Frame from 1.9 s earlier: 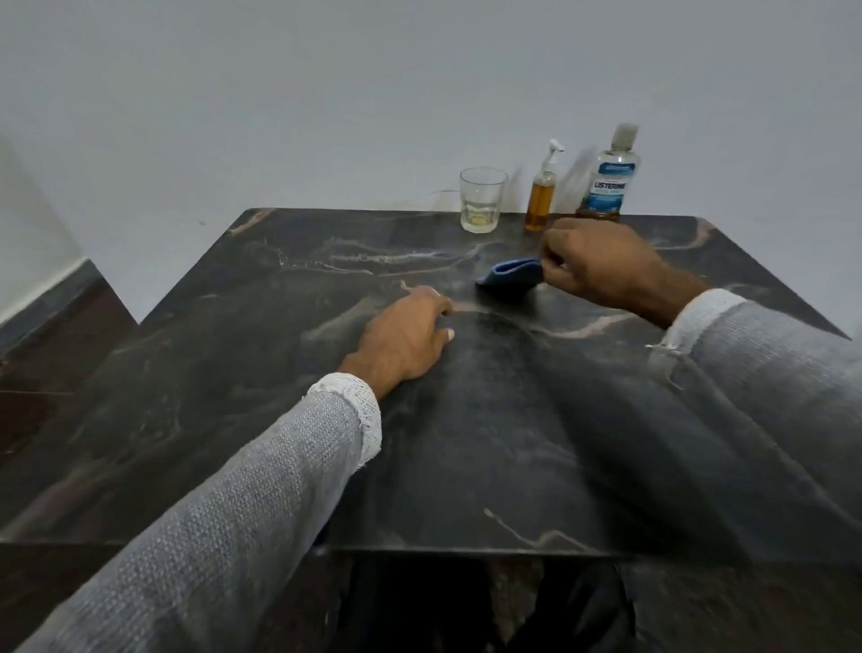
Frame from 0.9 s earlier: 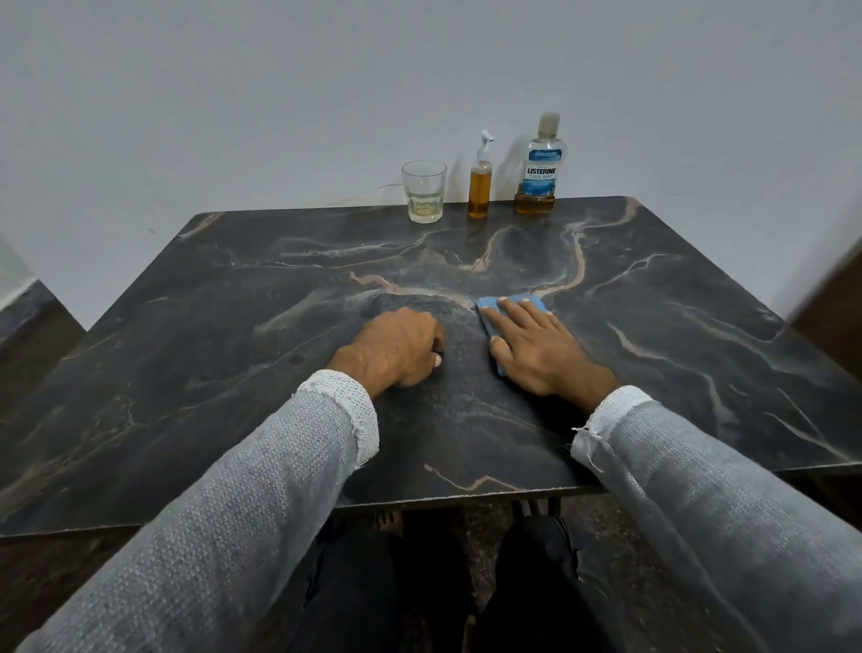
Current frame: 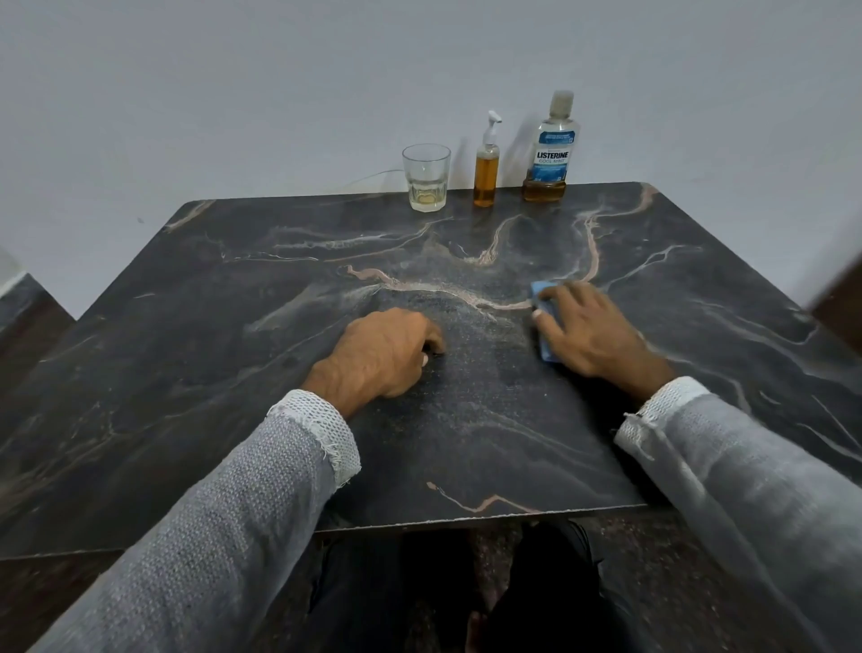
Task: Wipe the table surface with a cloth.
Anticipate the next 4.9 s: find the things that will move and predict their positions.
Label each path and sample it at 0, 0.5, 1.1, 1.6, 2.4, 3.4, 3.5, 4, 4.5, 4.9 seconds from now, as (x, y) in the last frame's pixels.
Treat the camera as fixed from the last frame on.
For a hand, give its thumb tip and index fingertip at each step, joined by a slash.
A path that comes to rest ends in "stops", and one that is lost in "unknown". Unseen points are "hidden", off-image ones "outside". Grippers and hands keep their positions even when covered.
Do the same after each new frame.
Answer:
folded blue cloth: (562, 319) (472, 308) (451, 273) (448, 274) (442, 291) (492, 273) (492, 287) (540, 243) (514, 272) (450, 248)
left hand: (424, 354)/(448, 341) (399, 328)/(415, 317) (335, 268)/(352, 271) (315, 266)/(332, 270) (321, 281)/(333, 279) (423, 291)/(408, 277) (428, 291)/(411, 277) (433, 299)/(416, 276) (412, 289)/(410, 274) (387, 284)/(400, 264)
right hand: (538, 313)/(544, 297) (439, 311)/(445, 287) (415, 279)/(430, 256) (415, 275)/(432, 253) (409, 291)/(423, 265) (463, 271)/(467, 247) (468, 285)/(468, 259) (509, 241)/(518, 226) (491, 267)/(496, 247) (421, 248)/(428, 228)

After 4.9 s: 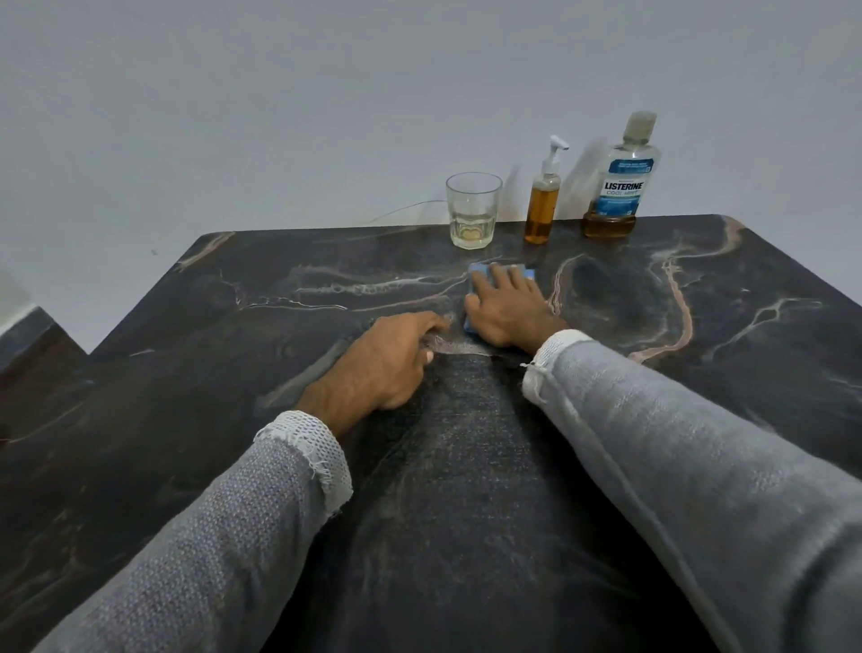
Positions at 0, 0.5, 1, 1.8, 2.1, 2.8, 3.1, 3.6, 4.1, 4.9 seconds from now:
folded blue cloth: (501, 295) (538, 311) (393, 359) (476, 411) (600, 424) (618, 412) (655, 362) (504, 380) (456, 335) (404, 267)
left hand: (431, 347)/(446, 320) (387, 340)/(402, 310) (347, 323)/(370, 292) (412, 348)/(428, 314) (452, 385)/(449, 344) (471, 414)/(460, 359) (473, 414)/(462, 356) (431, 389)/(443, 344) (395, 366)/(406, 320) (374, 309)/(379, 276)
right hand: (468, 296)/(475, 270) (503, 308)/(519, 284) (358, 363)/(364, 326) (434, 415)/(439, 364) (565, 423)/(564, 372) (584, 412)/(580, 359) (614, 357)/(626, 322) (464, 390)/(474, 341) (425, 344)/(443, 305) (373, 273)/(390, 250)

